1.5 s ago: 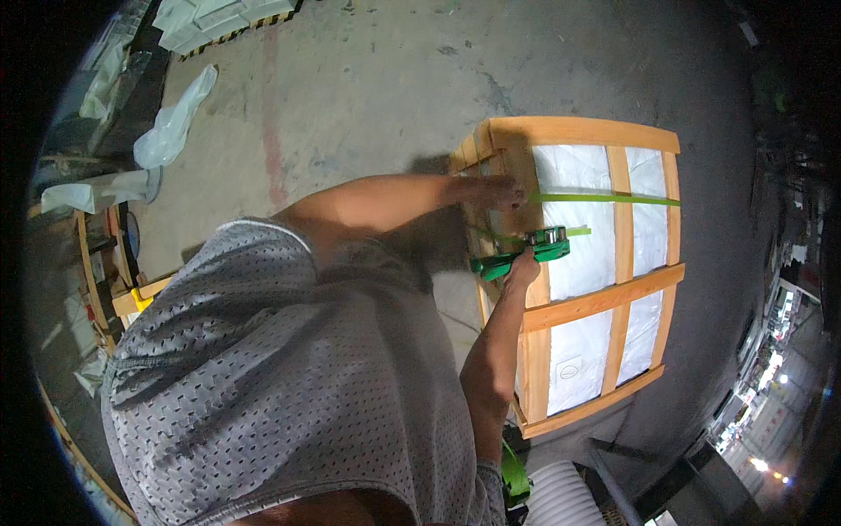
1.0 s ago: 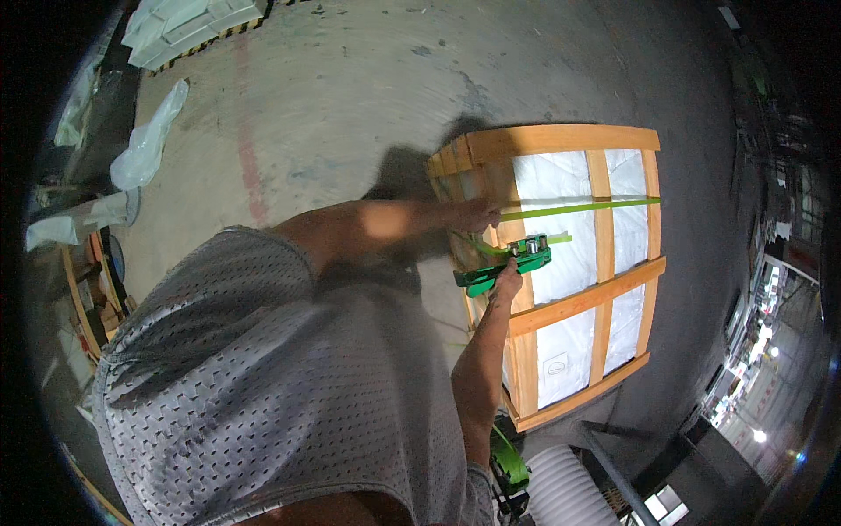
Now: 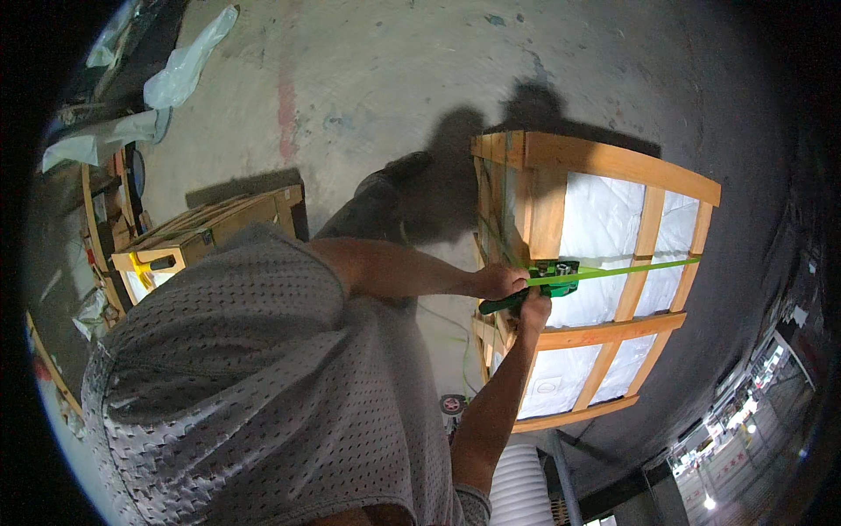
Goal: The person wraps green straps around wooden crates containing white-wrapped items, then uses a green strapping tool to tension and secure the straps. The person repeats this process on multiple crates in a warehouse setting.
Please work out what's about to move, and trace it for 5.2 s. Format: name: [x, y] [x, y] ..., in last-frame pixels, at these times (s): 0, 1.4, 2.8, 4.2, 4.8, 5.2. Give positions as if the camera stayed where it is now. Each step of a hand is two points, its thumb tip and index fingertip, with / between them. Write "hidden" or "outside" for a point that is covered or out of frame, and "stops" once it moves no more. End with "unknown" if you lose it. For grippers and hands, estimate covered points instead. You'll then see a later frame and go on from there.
green strap tensioning tool: [539, 283] [541, 284] [546, 285] [548, 281] [549, 281] [561, 286]
green plastic strap: [611, 271] [616, 258] [622, 260] [622, 265] [628, 262] [644, 261]
left hand: [525, 283]/[523, 283] [524, 261]/[532, 252] [542, 285]/[546, 279] [513, 284]/[519, 274] [515, 285]/[513, 273] [515, 293]/[519, 273]
right hand: [534, 283]/[530, 292] [546, 282]/[537, 297] [554, 285]/[545, 298] [561, 280]/[551, 281] [519, 306]/[531, 304] [613, 317]/[618, 311]

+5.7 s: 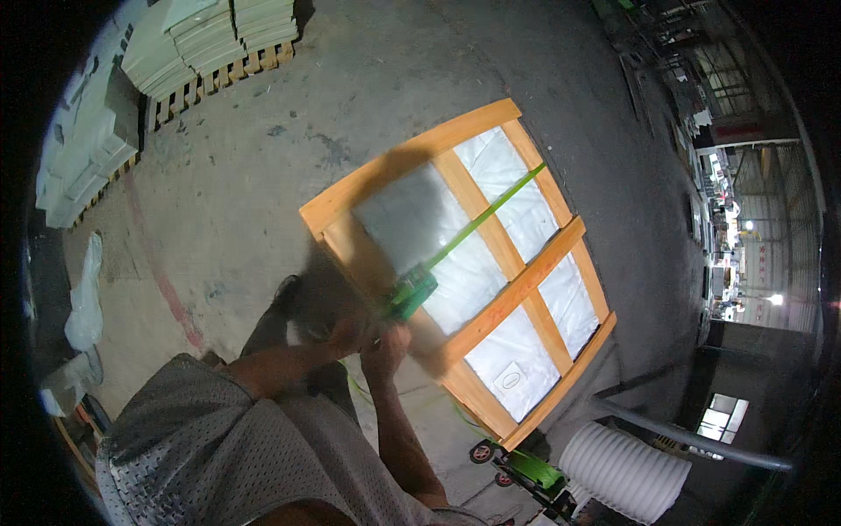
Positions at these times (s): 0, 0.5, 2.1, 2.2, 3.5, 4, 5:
yellow claw hammer with black grip: hidden hidden hidden hidden [244, 409] [476, 128] [525, 47]
left hand: [374, 341]/[373, 325] [361, 333]/[364, 326] [273, 312]/[278, 312] [269, 314]/[272, 311] [250, 179]/[251, 177] [244, 142]/[237, 145] [372, 42]/[365, 46]
right hand: [373, 330]/[376, 328] [371, 334]/[376, 330] [177, 485]/[172, 485] [190, 489]/[186, 490] [343, 424]/[337, 421] [485, 230]/[472, 234] [475, 137]/[479, 141]

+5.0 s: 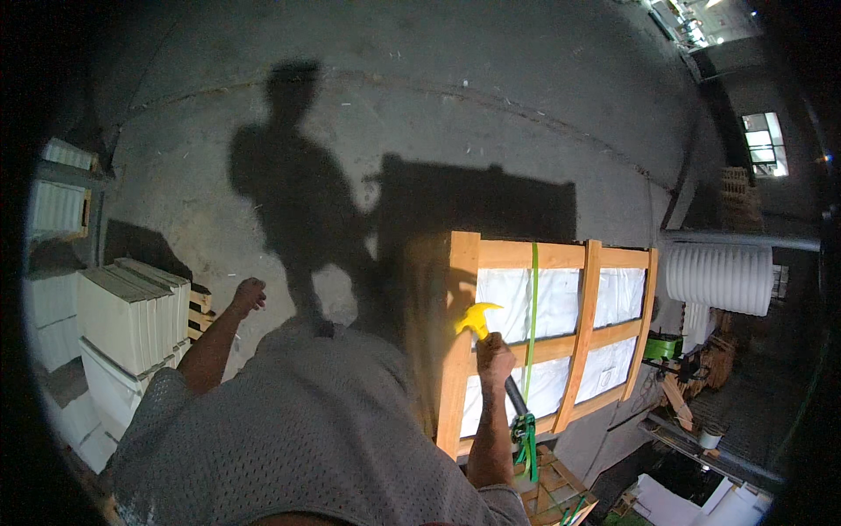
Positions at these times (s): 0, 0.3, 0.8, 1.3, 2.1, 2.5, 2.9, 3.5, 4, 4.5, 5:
yellow claw hammer with black grip: [490, 345] [536, 266] [535, 235] [536, 243] [519, 226] [495, 231] [437, 295] [328, 411] [295, 429] hidden hidden
left hand: [263, 284]/[263, 290] [289, 287]/[288, 292] [328, 216]/[320, 223] [334, 196]/[326, 205] [340, 188]/[332, 196] [354, 169]/[346, 175] [375, 168]/[369, 165] [386, 244]/[382, 238] [417, 412]/[417, 406] [458, 463]/[466, 460] [451, 454]/[458, 451]
right hand: [481, 341]/[488, 344] [519, 288]/[523, 292] [524, 275]/[526, 278] [524, 282]/[527, 284] [501, 268]/[509, 277] [461, 272]/[467, 286] [391, 311]/[390, 326] [304, 383]/[297, 389] [280, 398]/[276, 393] [311, 459]/[307, 455] [331, 486]/[325, 483]

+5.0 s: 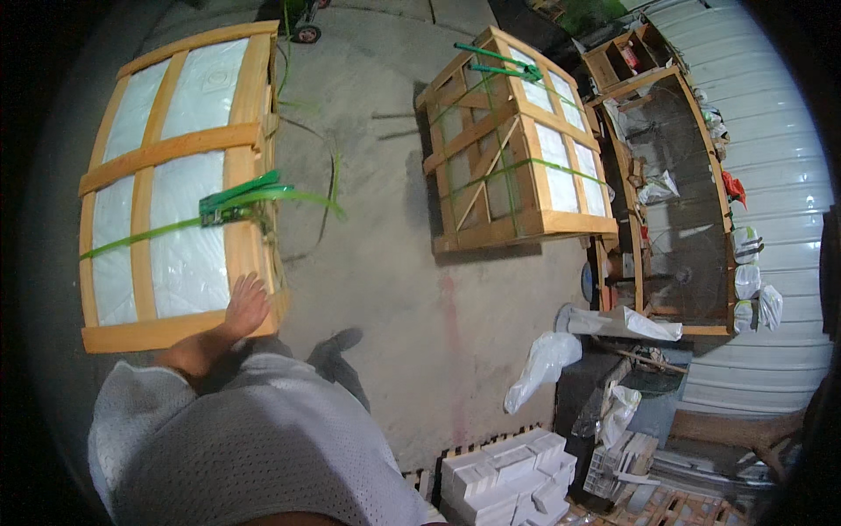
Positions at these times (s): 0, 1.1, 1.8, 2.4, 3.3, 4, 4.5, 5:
green strap tensioning tool: [238, 200] [238, 200] [238, 200] [238, 200] [225, 207] stops
yellow claw hammer with black grip: hidden [564, 218] [578, 200] hidden hidden hidden hidden hidden
left hand: [268, 303]/[265, 293] [275, 282]/[271, 276] [314, 269]/[311, 270] [282, 231]/[291, 227] [279, 198]/[292, 195] [272, 182]/[285, 182] [266, 187]/[285, 182] [257, 186]/[279, 184]
right hand: [374, 424]/[371, 430] [541, 230]/[537, 236] [448, 183]/[457, 193] [377, 161]/[383, 168] [227, 195]/[226, 195] [155, 197]/[163, 199] [194, 175]/[193, 174] [165, 182]/[167, 186]

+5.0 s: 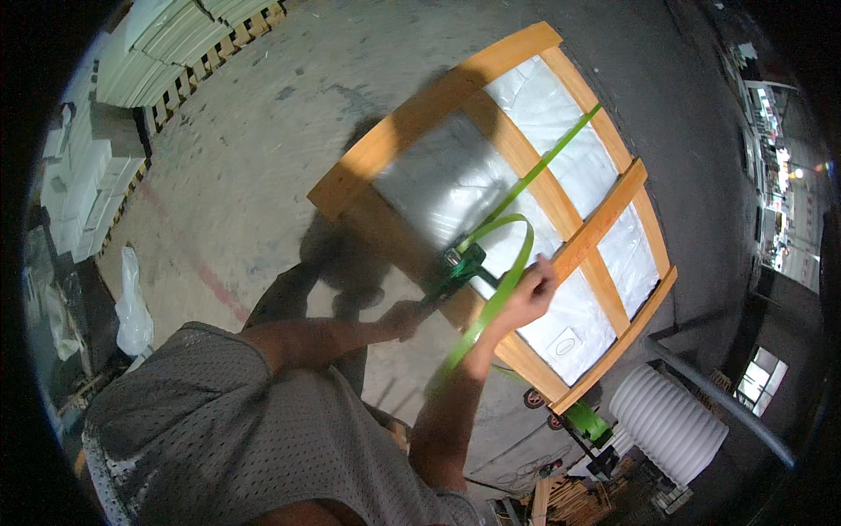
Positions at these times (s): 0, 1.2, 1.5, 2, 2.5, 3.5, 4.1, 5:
green plastic strap: [532, 175] [532, 175] [532, 175] [532, 175] [532, 175] [532, 175] [528, 182] [542, 227]
left hand: [436, 312]/[419, 324] [432, 308]/[416, 328] [423, 330]/[420, 329] [438, 305]/[418, 327] [421, 307]/[413, 296] [324, 263]/[316, 257] [382, 296]/[376, 301] [387, 302]/[376, 299]
right hand: [537, 268]/[531, 262] [494, 317]/[490, 306] [541, 269]/[540, 263] [550, 236]/[543, 233] [521, 241]/[527, 247] [340, 354]/[347, 351] [354, 373]/[363, 373] [396, 421]/[393, 414]

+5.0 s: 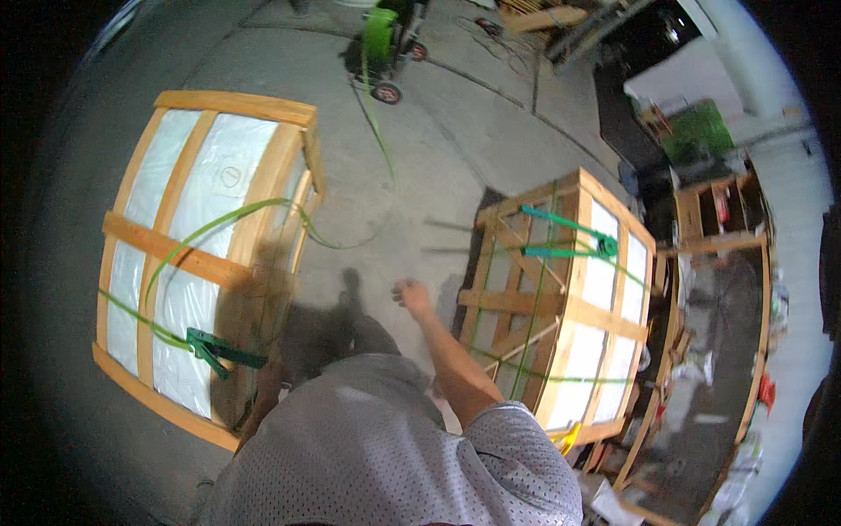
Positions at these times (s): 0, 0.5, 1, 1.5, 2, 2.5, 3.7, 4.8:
left hand: [277, 360]/[283, 367] [290, 359]/[288, 364] [317, 341]/[314, 348] [321, 322]/[324, 328] [331, 229]/[330, 240] [356, 175]/[360, 183] outside outside
right hand: [399, 284]/[397, 288] [422, 403]/[425, 408] [439, 375]/[437, 373] [447, 235]/[443, 239] [460, 173]/[455, 178] [491, 153]/[490, 156] outside outside

